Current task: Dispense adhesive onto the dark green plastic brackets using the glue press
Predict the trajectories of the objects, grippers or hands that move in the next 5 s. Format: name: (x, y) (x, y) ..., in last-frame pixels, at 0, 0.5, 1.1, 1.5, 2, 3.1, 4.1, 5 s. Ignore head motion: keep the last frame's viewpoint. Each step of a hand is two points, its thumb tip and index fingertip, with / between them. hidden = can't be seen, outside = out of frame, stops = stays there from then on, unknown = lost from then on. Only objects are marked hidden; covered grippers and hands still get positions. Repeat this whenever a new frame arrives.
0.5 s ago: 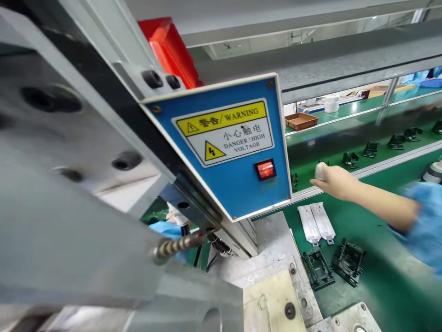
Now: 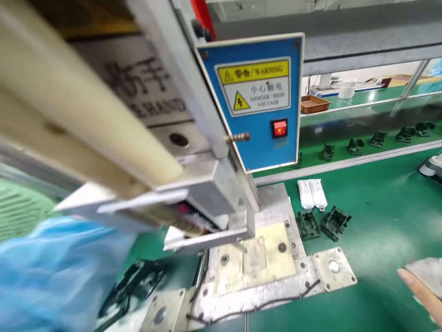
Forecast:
white wiping cloth: (351, 197) (409, 289) (297, 312) (340, 310) (379, 278) (366, 264) stops
dark green plastic bracket: hidden hidden (268, 298) (256, 277) (258, 253) stops

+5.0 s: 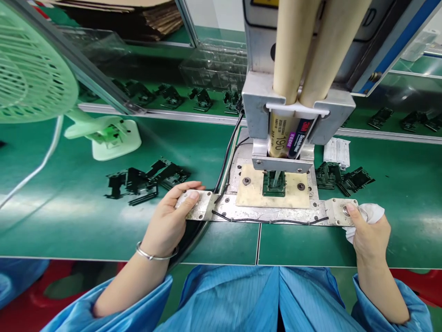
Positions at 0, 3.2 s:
white wiping cloth: (367, 216) (347, 298)
dark green plastic bracket: (274, 184) (273, 278)
left hand: (203, 189)/(200, 185) outside/(264, 246)
right hand: (346, 204)/(357, 211) (329, 288)/(327, 284)

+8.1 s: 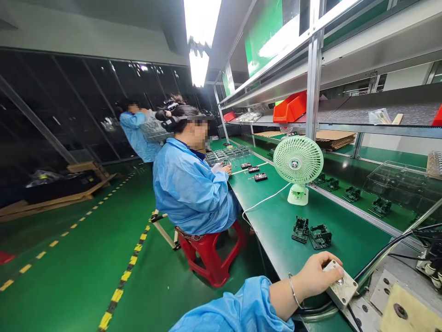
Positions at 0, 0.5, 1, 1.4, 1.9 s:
left hand: (350, 280)/(344, 269) (347, 276)/(342, 268) (348, 265)/(341, 261) (348, 263)/(338, 258) (348, 263)/(339, 257)

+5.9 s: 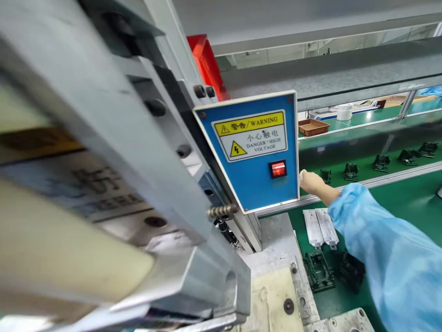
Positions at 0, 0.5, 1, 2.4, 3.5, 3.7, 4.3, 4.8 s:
white wiping cloth: hidden hidden outside (399, 325) (396, 328) (398, 326) (395, 326) (397, 330)
dark green plastic bracket: hidden hidden (171, 323) (261, 311) stops

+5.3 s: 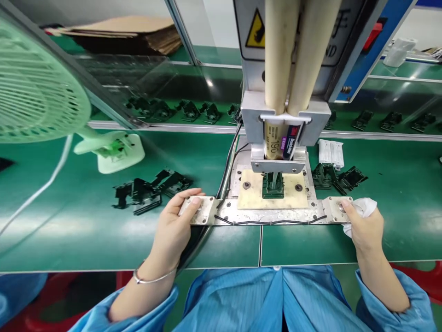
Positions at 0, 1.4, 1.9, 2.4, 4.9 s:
white wiping cloth: (363, 209) (363, 209) (363, 209) (377, 218) (340, 105)
dark green plastic bracket: (273, 185) (273, 185) (273, 185) (253, 271) (323, 110)
left hand: (202, 196)/(200, 191) (204, 200)/(198, 186) (274, 191)/(274, 170) (274, 223)/(289, 252) unknown
right hand: (341, 200)/(352, 208) (343, 203)/(354, 210) (342, 203)/(353, 211) (368, 214)/(362, 206) (331, 114)/(337, 115)

